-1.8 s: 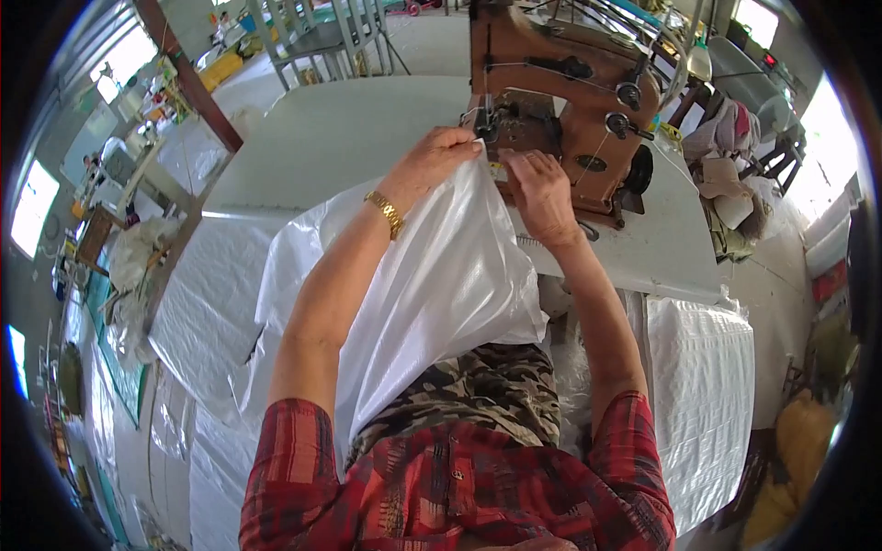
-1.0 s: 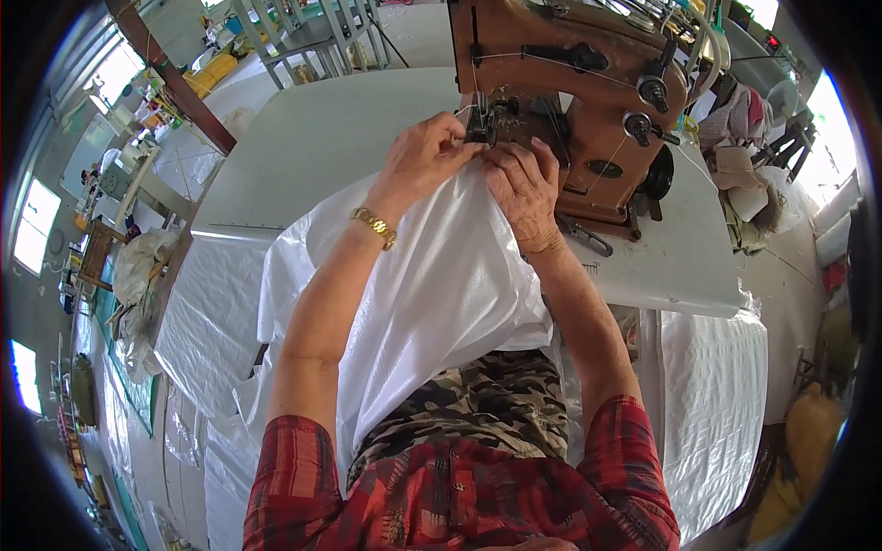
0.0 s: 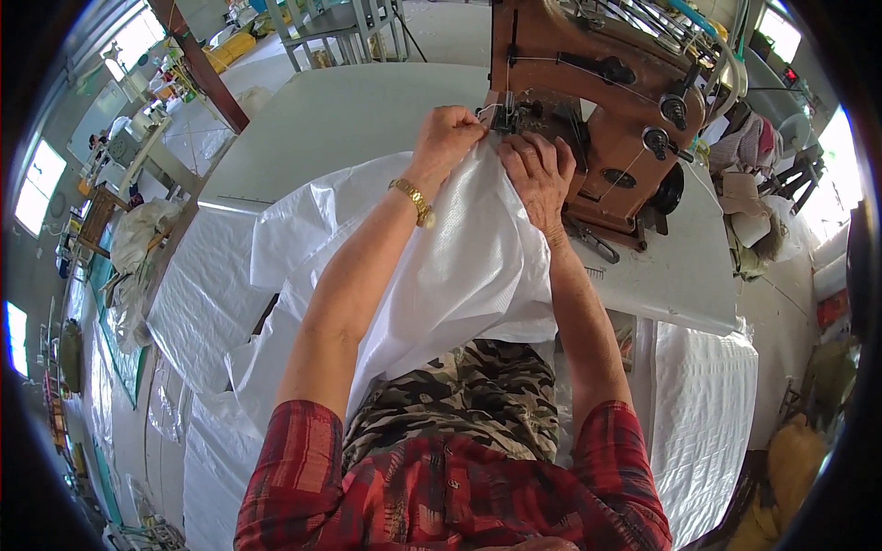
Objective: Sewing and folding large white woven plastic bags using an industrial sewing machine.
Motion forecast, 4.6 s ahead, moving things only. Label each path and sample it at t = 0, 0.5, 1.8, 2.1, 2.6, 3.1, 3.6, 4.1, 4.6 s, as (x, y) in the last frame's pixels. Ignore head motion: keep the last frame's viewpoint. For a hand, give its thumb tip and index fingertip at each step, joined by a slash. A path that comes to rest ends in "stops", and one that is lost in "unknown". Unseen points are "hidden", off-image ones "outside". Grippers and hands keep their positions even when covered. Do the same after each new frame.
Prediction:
large white woven plastic bag: (425, 269) (418, 258) (414, 255) (390, 252) (389, 261) (352, 314) (357, 312) (366, 325) (369, 320)
left hand: (485, 127)/(479, 134) (482, 125)/(474, 129) (473, 121)/(467, 117) (435, 321)/(420, 280) (332, 371)/(332, 374) (212, 386)/(214, 366) (263, 355)/(259, 353) (362, 411)/(364, 408) (314, 383)/(319, 382)
right hand: (505, 167)/(504, 148) (501, 171)/(499, 156) (508, 161)/(506, 139) (507, 158)/(505, 137) (552, 220)/(556, 197) (393, 355)/(401, 365) (352, 465)/(362, 456) (459, 339)/(448, 342) (432, 399)/(413, 383)

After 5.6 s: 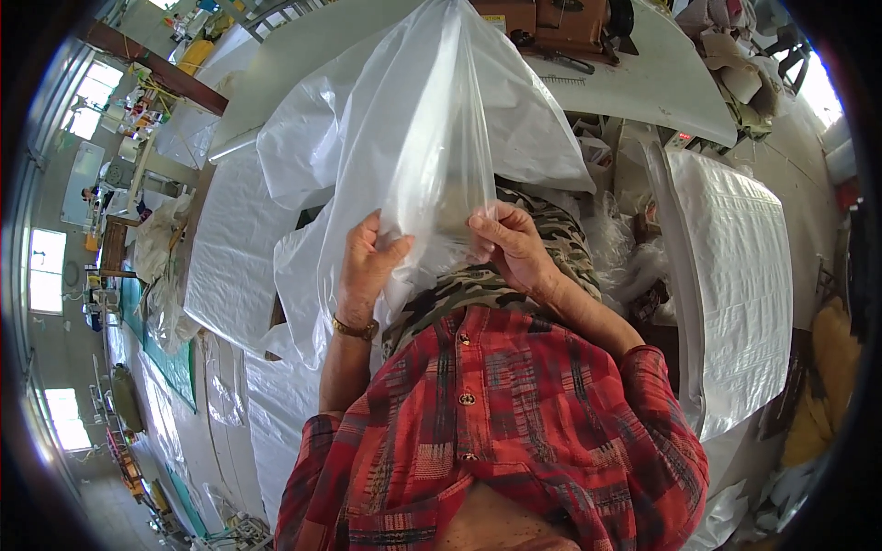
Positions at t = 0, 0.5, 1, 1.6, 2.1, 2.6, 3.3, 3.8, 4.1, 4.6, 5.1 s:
large white woven plastic bag: (386, 165) (388, 171) (396, 160) (414, 147) (402, 139) (391, 145) (393, 178) (399, 181) (385, 173) (294, 111) (331, 174)
left hand: (410, 240)/(410, 217) (422, 235)/(411, 230) (424, 245)/(428, 243) (415, 219)/(411, 229) (425, 222)/(420, 227) (432, 223)/(425, 227) (456, 234)/(450, 231) (447, 232)/(440, 241) (382, 218)/(378, 220) (321, 184)/(329, 171) (389, 235)/(393, 219)
right hand: (475, 220)/(474, 223) (448, 243)/(466, 235) (426, 288)/(436, 271) (433, 236)/(433, 210) (568, 141)/(577, 125) (513, 170)/(512, 192) (469, 259)/(480, 250) (454, 299)/(454, 287) (465, 217)/(476, 166) (296, 191)/(282, 163) (360, 293)/(351, 275)

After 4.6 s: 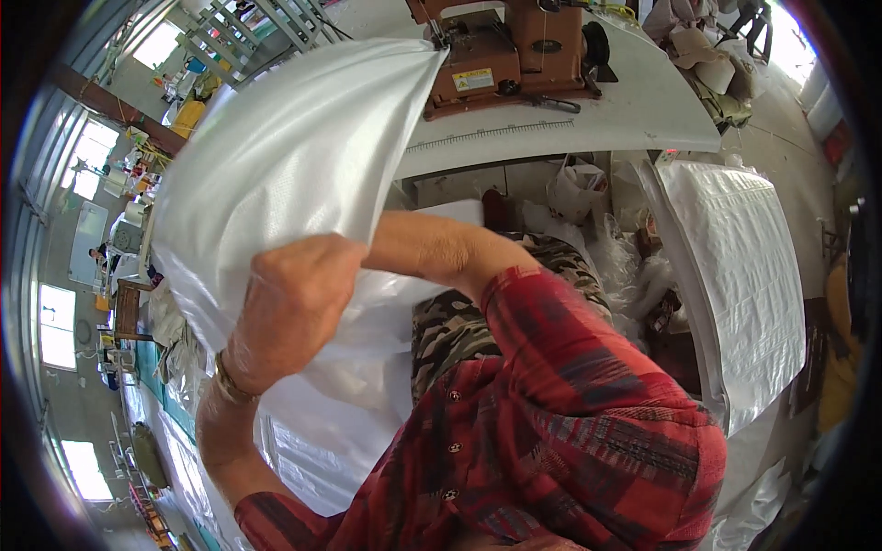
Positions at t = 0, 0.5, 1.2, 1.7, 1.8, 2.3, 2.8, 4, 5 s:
large white woven plastic bag: (303, 186) (344, 240) (353, 269) (352, 270) (352, 273) (348, 273) (343, 265) (364, 211) (376, 162)
left hand: (346, 266)/(353, 254) (407, 295)/(409, 278) (429, 284)/(427, 277) (425, 281)/(422, 261) (430, 281)/(423, 261) (421, 269)/(415, 263) (414, 270)/(408, 255) (433, 280)/(435, 270) (453, 187)/(459, 181)
right hand: (311, 258)/(294, 231) (384, 349)/(373, 333) (439, 223)/(417, 217) (434, 216)/(432, 208) (435, 225)/(432, 215) (438, 226)/(430, 220) (440, 181)/(435, 173) (441, 108)/(439, 94) (446, 105)/(457, 117)

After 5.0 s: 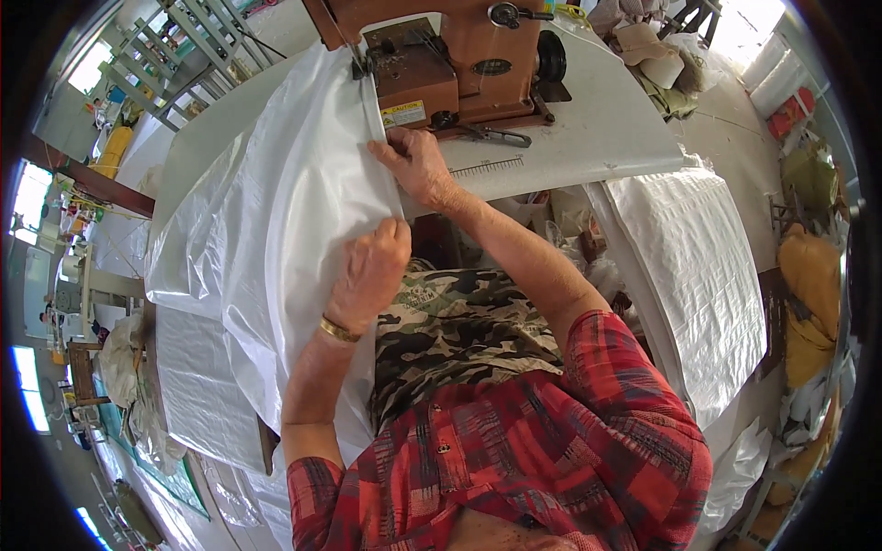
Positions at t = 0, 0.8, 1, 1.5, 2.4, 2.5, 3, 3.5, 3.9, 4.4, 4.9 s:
large white woven plastic bag: (296, 227) (298, 272) (299, 276) (281, 284) (330, 309) (331, 313) (329, 282) (310, 295) (314, 307) (322, 295) (331, 283)
left hand: (387, 245)/(393, 239) (382, 315)/(352, 287) (342, 373)/(320, 362) (204, 332)/(190, 331) (359, 345)/(344, 343) (366, 347)/(350, 344) (302, 420)/(300, 410) (257, 449)/(260, 423) (310, 417)/(313, 412) (331, 385)/(333, 380) (265, 374)/(276, 365)
right hand: (372, 146)/(385, 156) (377, 123)/(381, 130) (376, 125)/(381, 130) (356, 304)/(355, 298) (501, 286)/(515, 287) (497, 284)/(513, 285) (389, 382)/(383, 368) (354, 402)/(337, 386) (377, 436)/(365, 427) (381, 362)/(368, 345) (370, 176)/(373, 163)

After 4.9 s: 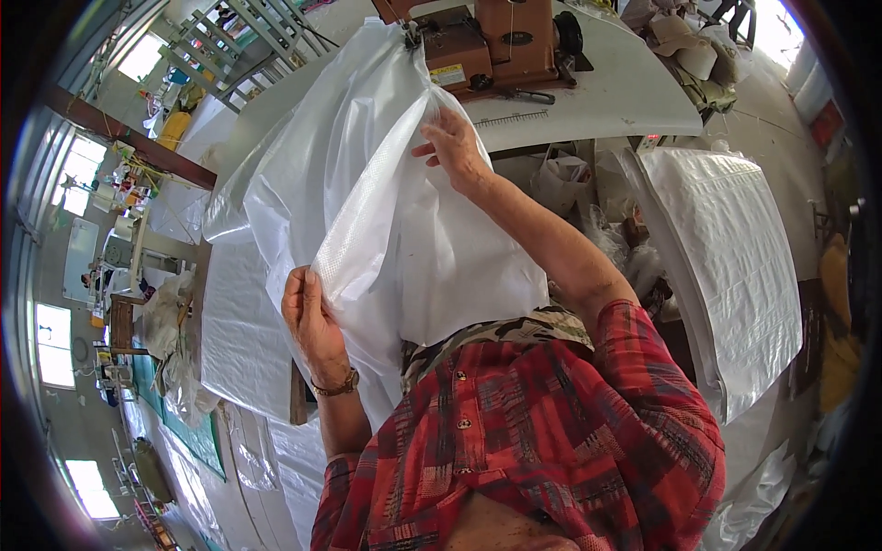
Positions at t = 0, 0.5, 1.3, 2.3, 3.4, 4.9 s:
large white woven plastic bag: (379, 207) (375, 209) (383, 232) (368, 223) stops
left hand: (307, 274)/(318, 269) (353, 283)/(348, 289) (420, 304)/(418, 305) (409, 294)/(405, 302) (415, 297)/(411, 300) (429, 294)/(423, 301)
right hand: (420, 126)/(424, 120) (440, 247)/(443, 247) (433, 347)/(437, 331) (506, 243)/(511, 241) (476, 232)/(485, 228) (478, 242)/(488, 243)

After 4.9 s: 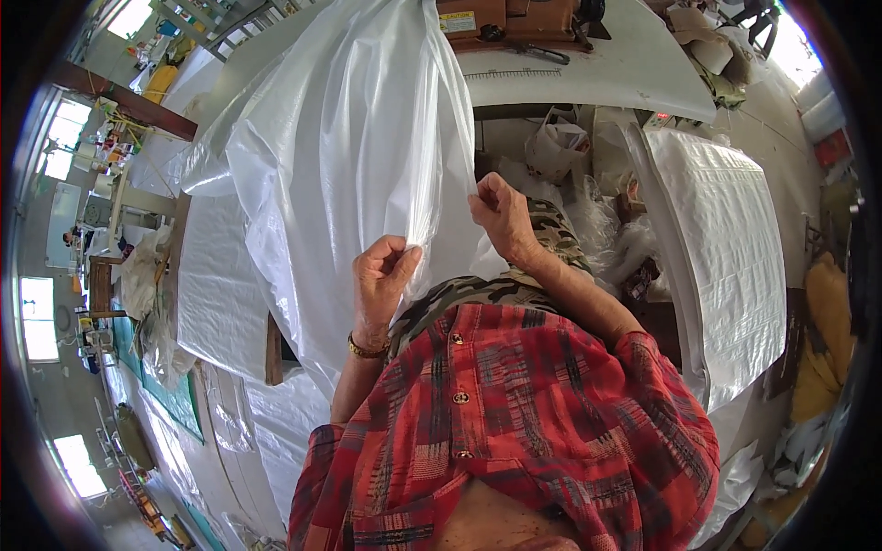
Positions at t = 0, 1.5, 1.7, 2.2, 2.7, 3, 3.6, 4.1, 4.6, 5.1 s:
large white woven plastic bag: (351, 172) (344, 199) (337, 193) (292, 150) (341, 208) (346, 213) (335, 225) (330, 225) (320, 220) (333, 191)
left hand: (417, 251)/(410, 258) (423, 247)/(420, 261) (405, 246)/(400, 259) (342, 245)/(340, 243) (423, 239)/(421, 235) (428, 241)/(428, 241) (431, 233)/(421, 218) (411, 235)/(404, 214) (411, 228)/(413, 214) (422, 233)/(426, 215)
right hand: (472, 199)/(484, 201) (436, 291)/(438, 282) (437, 275)/(424, 257) (292, 229)/(277, 213) (441, 182)/(439, 171) (426, 174)/(420, 167) (436, 188)/(427, 177) (422, 186)/(416, 176) (421, 166)/(420, 149) (419, 64)/(416, 24)

